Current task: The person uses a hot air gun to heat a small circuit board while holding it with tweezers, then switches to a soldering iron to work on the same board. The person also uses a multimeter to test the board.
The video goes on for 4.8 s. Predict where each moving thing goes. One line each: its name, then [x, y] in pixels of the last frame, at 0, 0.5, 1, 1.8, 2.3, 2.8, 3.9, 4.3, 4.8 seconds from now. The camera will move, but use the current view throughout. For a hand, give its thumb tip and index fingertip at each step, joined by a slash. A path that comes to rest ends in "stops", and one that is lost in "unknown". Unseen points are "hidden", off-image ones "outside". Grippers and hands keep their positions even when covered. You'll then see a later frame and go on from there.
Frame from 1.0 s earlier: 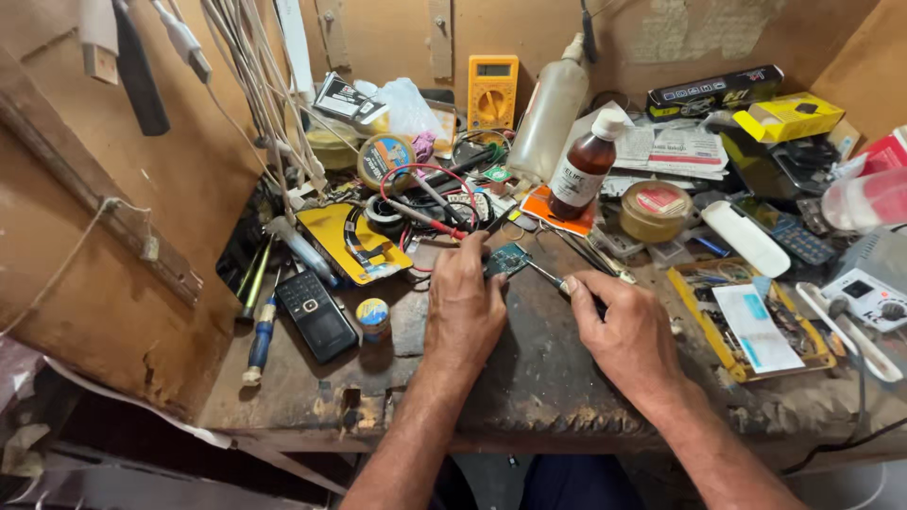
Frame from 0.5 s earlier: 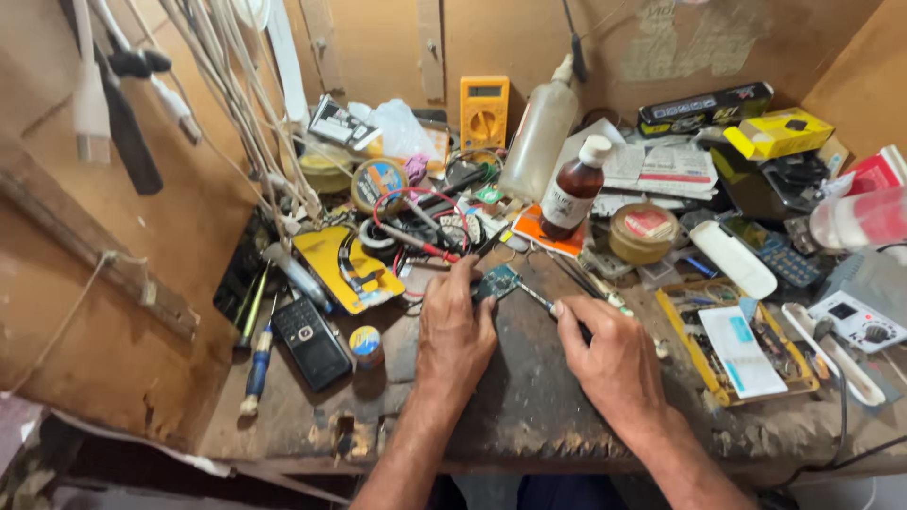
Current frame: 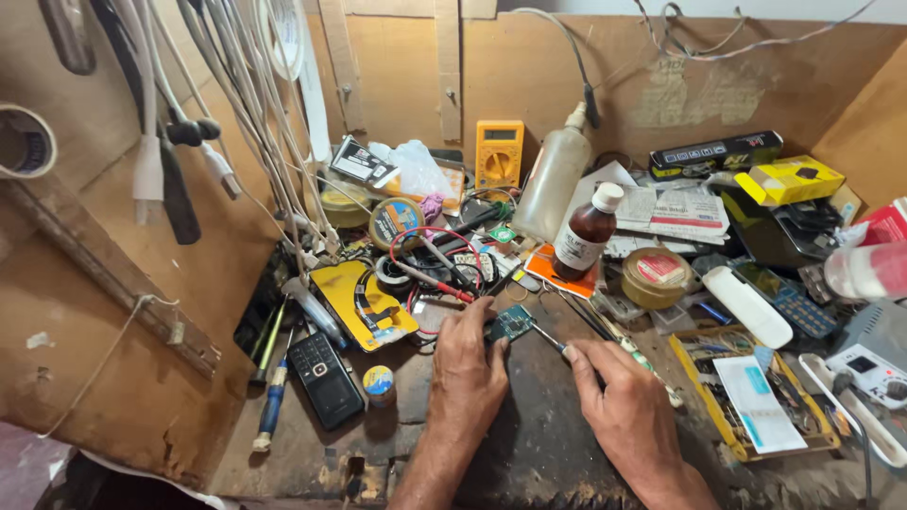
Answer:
blue-handled screwdriver: [568, 353] [583, 362] [579, 364] [602, 351] [603, 347] [603, 347] [603, 347] hidden hidden
purple soldering iron: hidden hidden hidden hidden outside outside [703, 381] [595, 341] [602, 357]
right hand: [572, 357]/[574, 346] [574, 363]/[580, 351] [570, 367]/[573, 348] [594, 355]/[607, 339] [632, 365]/[652, 346] outside [696, 382]/[699, 359] [589, 339]/[580, 324] [583, 348]/[579, 343]

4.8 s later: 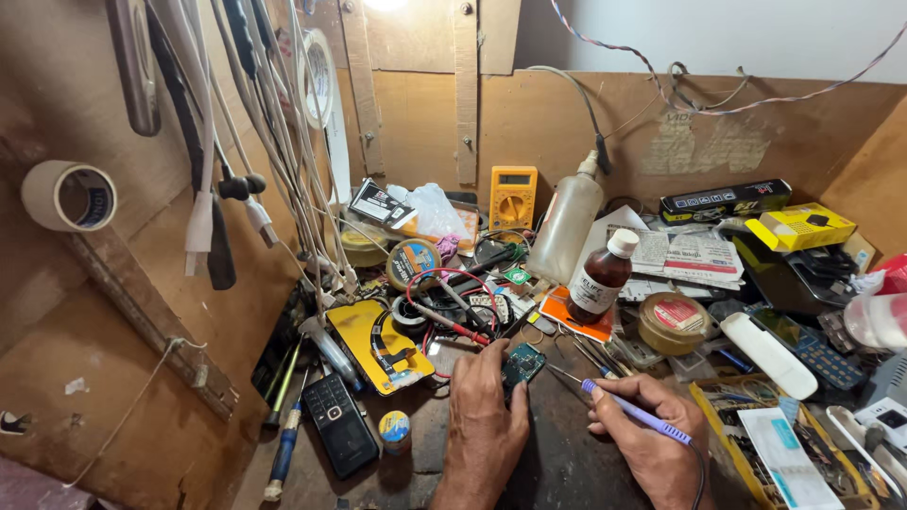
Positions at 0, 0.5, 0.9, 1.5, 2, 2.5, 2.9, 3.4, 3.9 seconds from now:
right hand: [598, 393]/[594, 388] [595, 394]/[591, 385] [596, 394]/[593, 387] [596, 393]/[592, 387] [596, 395]/[593, 388] [596, 393]/[592, 387] [593, 391]/[589, 385] [596, 380]/[593, 378] [598, 374]/[593, 371]

